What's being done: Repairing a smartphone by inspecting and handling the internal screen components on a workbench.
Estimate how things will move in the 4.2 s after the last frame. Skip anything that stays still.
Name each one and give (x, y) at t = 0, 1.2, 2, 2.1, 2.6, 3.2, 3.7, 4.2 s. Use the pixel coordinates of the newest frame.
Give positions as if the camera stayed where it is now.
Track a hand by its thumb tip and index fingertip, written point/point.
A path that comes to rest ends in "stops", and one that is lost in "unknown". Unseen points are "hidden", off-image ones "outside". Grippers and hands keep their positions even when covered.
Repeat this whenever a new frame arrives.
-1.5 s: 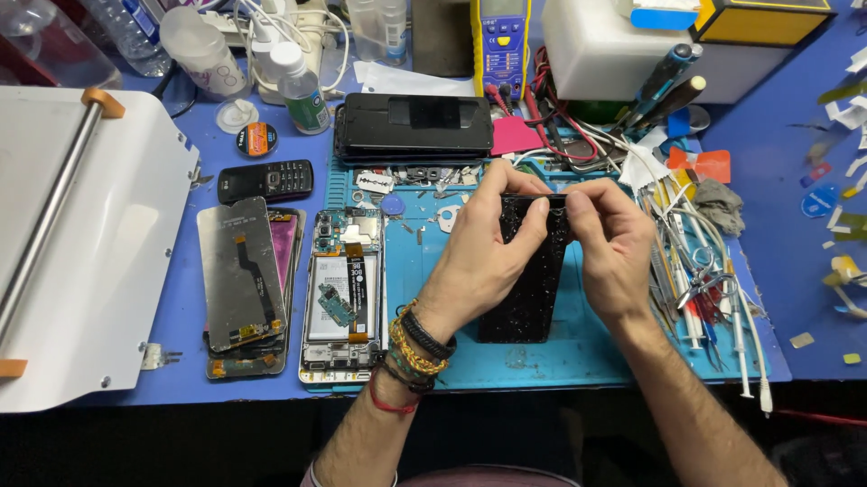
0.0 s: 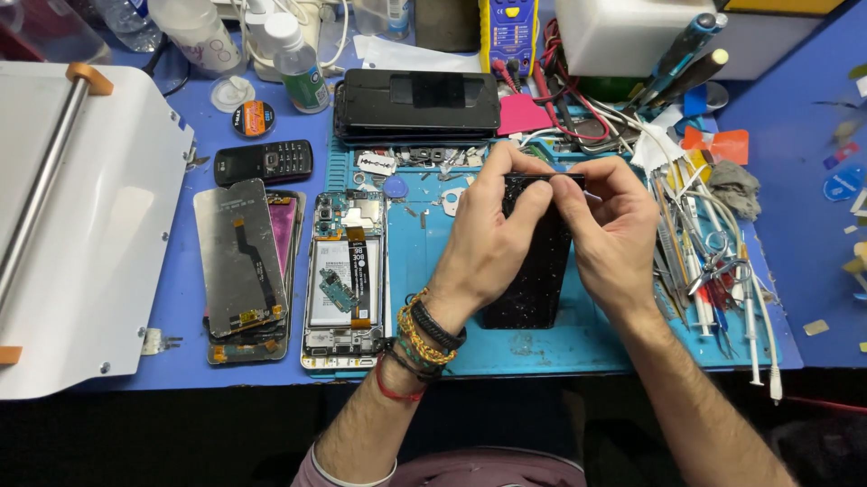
left hand: (550, 186)/(549, 180) (550, 179)/(541, 182) (542, 207)/(542, 180) (532, 196)/(542, 180) (550, 189)/(543, 178) (531, 185)/(545, 182) (549, 191)/(553, 177) (540, 177)/(546, 183)
right hand: (557, 183)/(561, 180) (554, 192)/(563, 176) (558, 188)/(565, 179) (556, 191)/(566, 176) (557, 209)/(563, 178) (551, 195)/(562, 177) (571, 203)/(568, 178) (551, 191)/(563, 176)

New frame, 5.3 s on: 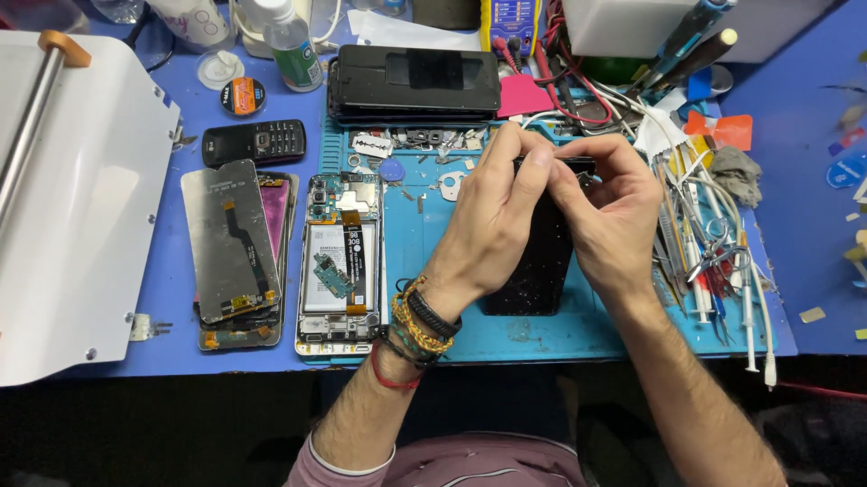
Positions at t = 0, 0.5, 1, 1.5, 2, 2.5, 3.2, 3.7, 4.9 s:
left hand: (541, 158)/(548, 163) (558, 168)/(553, 164) (546, 191)/(555, 159) (561, 164)/(555, 164) (544, 185)/(552, 154) (555, 154)/(559, 166) (551, 168)/(553, 163) (540, 159)/(549, 169) (537, 184)/(542, 164)
right hand: (550, 170)/(561, 154) (554, 195)/(569, 153) (556, 165)/(564, 152) (549, 188)/(568, 149) (580, 163)/(566, 148) (537, 173)/(550, 152) (565, 173)/(555, 143) (531, 178)/(540, 147) (547, 162)/(561, 154)

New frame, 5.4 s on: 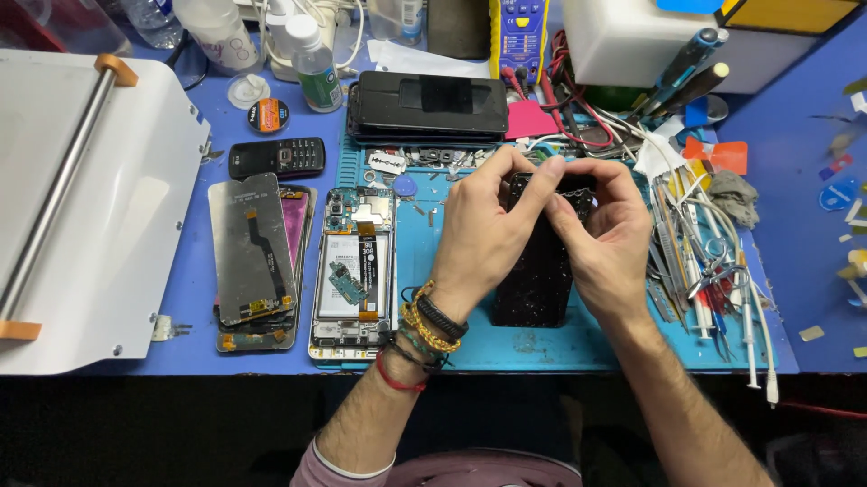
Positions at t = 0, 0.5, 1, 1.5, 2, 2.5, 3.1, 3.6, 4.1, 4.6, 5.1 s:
left hand: (559, 168)/(542, 194) (544, 193)/(543, 181) (526, 177)/(533, 195) (556, 176)/(539, 173) (542, 190)/(547, 174) (543, 172)/(537, 174) (548, 191)/(542, 178) (536, 182)/(539, 181) (544, 186)/(539, 181) (529, 188)/(539, 180) (547, 174)/(539, 184)
right hand: (540, 197)/(564, 168) (573, 185)/(570, 170) (526, 187)/(540, 176) (527, 198)/(554, 168) (547, 177)/(560, 169) (521, 196)/(549, 171) (551, 179)/(555, 171) (526, 187)/(541, 171) (533, 204)/(549, 174) (528, 185)/(545, 171) (523, 205)/(548, 173)

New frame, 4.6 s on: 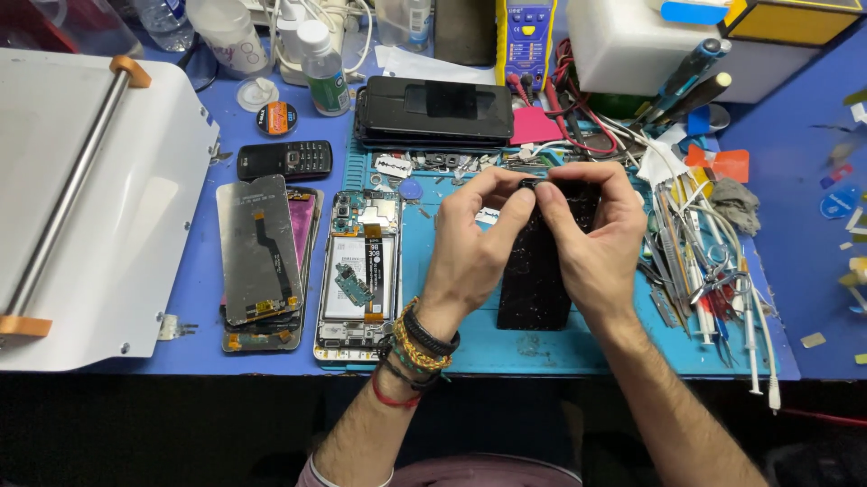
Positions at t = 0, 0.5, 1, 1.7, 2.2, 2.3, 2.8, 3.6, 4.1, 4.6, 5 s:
left hand: (532, 195)/(542, 187) (549, 181)/(541, 191) (534, 205)/(543, 188) (534, 184)/(539, 185) (528, 210)/(544, 182) (529, 202)/(543, 186) (528, 185)/(539, 182) (534, 178)/(538, 188) (528, 188)/(540, 184) (520, 196)/(540, 187) (524, 179)/(540, 187)
right hand: (531, 191)/(547, 178) (525, 211)/(550, 180) (535, 180)/(550, 175) (523, 212)/(543, 179) (531, 179)/(549, 173) (527, 183)/(546, 175) (521, 208)/(546, 178) (521, 195)/(546, 174) (537, 191)/(550, 175) (521, 186)/(548, 176) (520, 200)/(548, 175)

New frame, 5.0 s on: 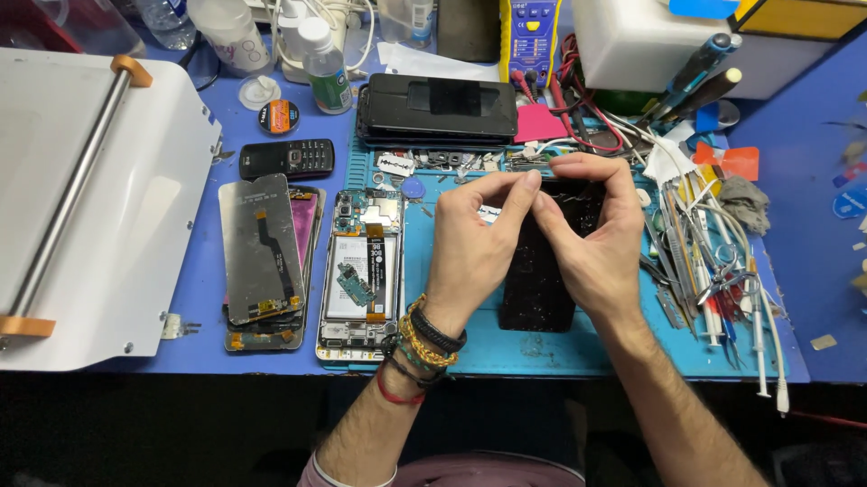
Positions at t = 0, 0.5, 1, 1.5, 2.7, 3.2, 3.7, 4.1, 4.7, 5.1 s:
left hand: (532, 177)/(548, 185) (530, 194)/(548, 180) (524, 179)/(544, 191) (529, 189)/(541, 179) (524, 189)/(540, 179) (514, 200)/(549, 185) (529, 186)/(545, 182) (530, 198)/(547, 178) (526, 184)/(543, 184) (530, 190)/(547, 175)
right hand: (527, 198)/(556, 173) (537, 178)/(554, 174) (520, 192)/(546, 173) (533, 201)/(548, 173) (527, 208)/(542, 173) (525, 181)/(545, 168) (523, 216)/(575, 170) (528, 185)/(553, 161) (525, 203)/(568, 167) (539, 204)/(571, 170)

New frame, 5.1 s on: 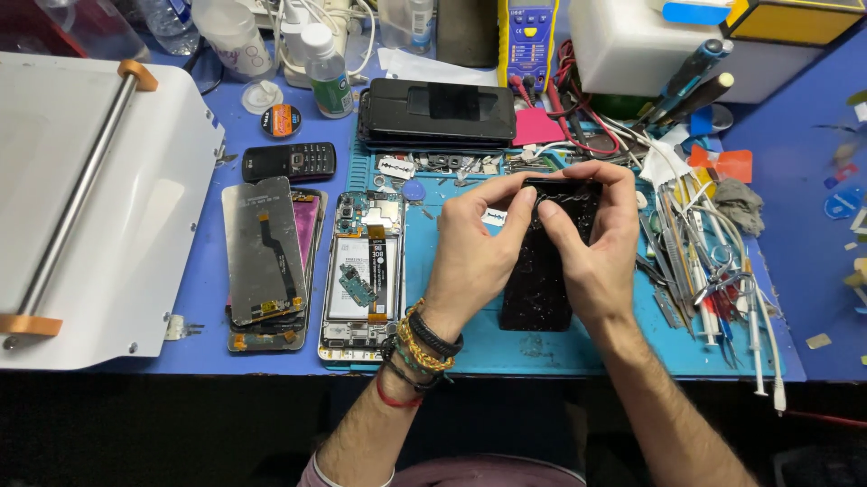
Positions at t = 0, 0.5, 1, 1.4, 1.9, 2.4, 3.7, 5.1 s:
left hand: (528, 191)/(545, 176) (520, 214)/(547, 189) (535, 190)/(548, 198) (528, 176)/(544, 188) (542, 188)/(543, 203) (526, 205)/(538, 194) (546, 220)/(544, 202) (548, 200)/(542, 211)
right hand: (537, 204)/(568, 171) (514, 195)/(547, 169) (519, 213)/(574, 169) (518, 201)/(560, 161) (517, 220)/(552, 182) (531, 193)/(543, 186) (537, 193)/(540, 183) (541, 205)/(543, 183)

